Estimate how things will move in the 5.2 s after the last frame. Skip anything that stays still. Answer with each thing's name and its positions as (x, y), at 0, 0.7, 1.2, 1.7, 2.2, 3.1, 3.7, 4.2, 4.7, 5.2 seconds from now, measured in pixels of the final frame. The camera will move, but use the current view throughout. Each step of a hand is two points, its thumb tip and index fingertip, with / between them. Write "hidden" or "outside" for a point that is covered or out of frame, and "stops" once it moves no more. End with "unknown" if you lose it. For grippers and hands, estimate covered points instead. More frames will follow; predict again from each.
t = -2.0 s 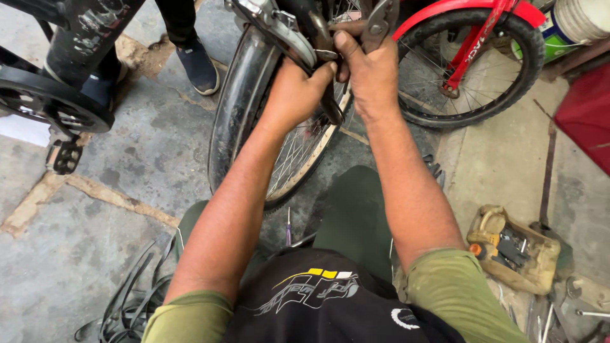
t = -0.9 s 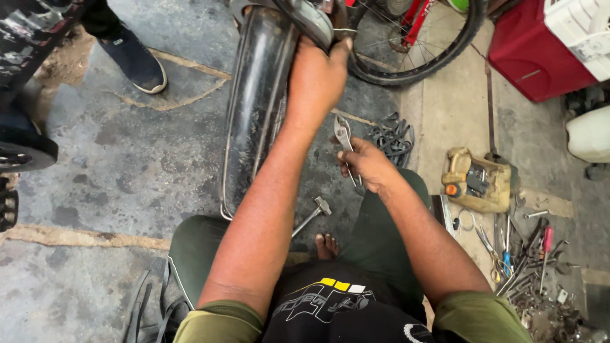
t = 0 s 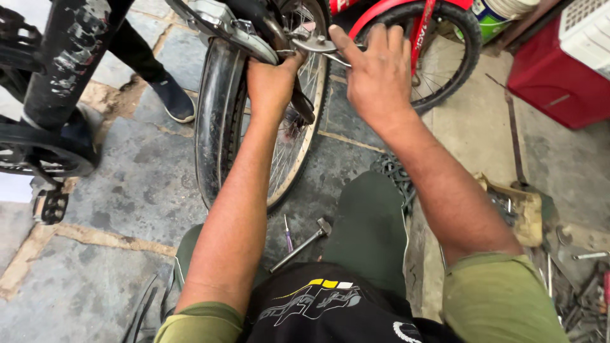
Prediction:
silver slip-joint pliers: (332, 48) (328, 31) (329, 24) (332, 41) (337, 124) (340, 138) (350, 73) (375, 89) (367, 99) (361, 70)
black bicycle's front wheel with fork and mudguard: (253, 110) (257, 107) (258, 107) (256, 108) (259, 108) (249, 110) (297, 105) (297, 109) (278, 110) (248, 108)
left hand: (301, 52)/(291, 51) (298, 57)/(292, 54) (301, 61)/(293, 58) (301, 61)/(294, 60) (300, 60)/(296, 60) (310, 47)/(298, 41) (343, 24)/(321, 14) (340, 23)/(322, 12) (333, 33)/(313, 20) (311, 37)/(300, 31)
right hand: (356, 64)/(334, 29) (345, 30)/(352, 28) (347, 27)/(360, 16) (343, 61)/(355, 54) (333, 140)/(341, 144) (335, 148)/(331, 150) (338, 87)/(336, 82) (364, 103)/(361, 102) (359, 115)/(356, 112) (360, 85)/(358, 62)

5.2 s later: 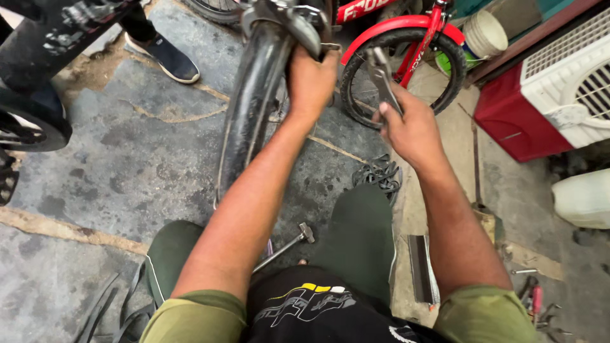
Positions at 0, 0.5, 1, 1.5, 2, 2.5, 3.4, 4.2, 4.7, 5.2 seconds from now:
silver slip-joint pliers: (385, 88) (368, 54) (362, 54) (354, 22) (348, 21) (344, 22) (310, 192) (284, 208) (284, 209) (285, 214)
black bicycle's front wheel with fork and mudguard: (259, 105) (274, 99) (279, 100) (278, 99) (283, 97) (279, 97) (285, 98) stops
left hand: (337, 46)/(325, 38) (328, 44)/(321, 37) (326, 45)/(319, 39) (320, 51)/(321, 43) (326, 50)/(323, 38) (321, 51)/(319, 35) (329, 52)/(325, 51) stops
right hand: (382, 102)/(382, 79) (389, 65)/(388, 46) (385, 57)/(395, 57) (335, 50)/(342, 19) (327, 48)/(336, 25) (323, 46)/(334, 25) (306, 201)/(303, 200) (289, 217)/(290, 213) (291, 218)/(293, 214) (293, 222)/(295, 219)

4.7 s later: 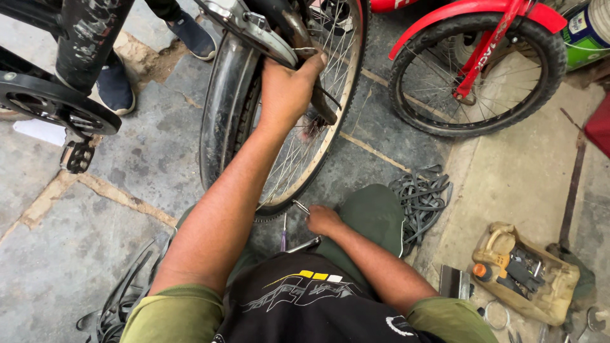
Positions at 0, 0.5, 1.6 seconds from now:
left hand: (322, 58)/(318, 55) (322, 55)/(318, 53) (349, 53)/(340, 37)
right hand: (308, 218)/(312, 214) (309, 223)/(313, 219) (318, 239)/(316, 230)

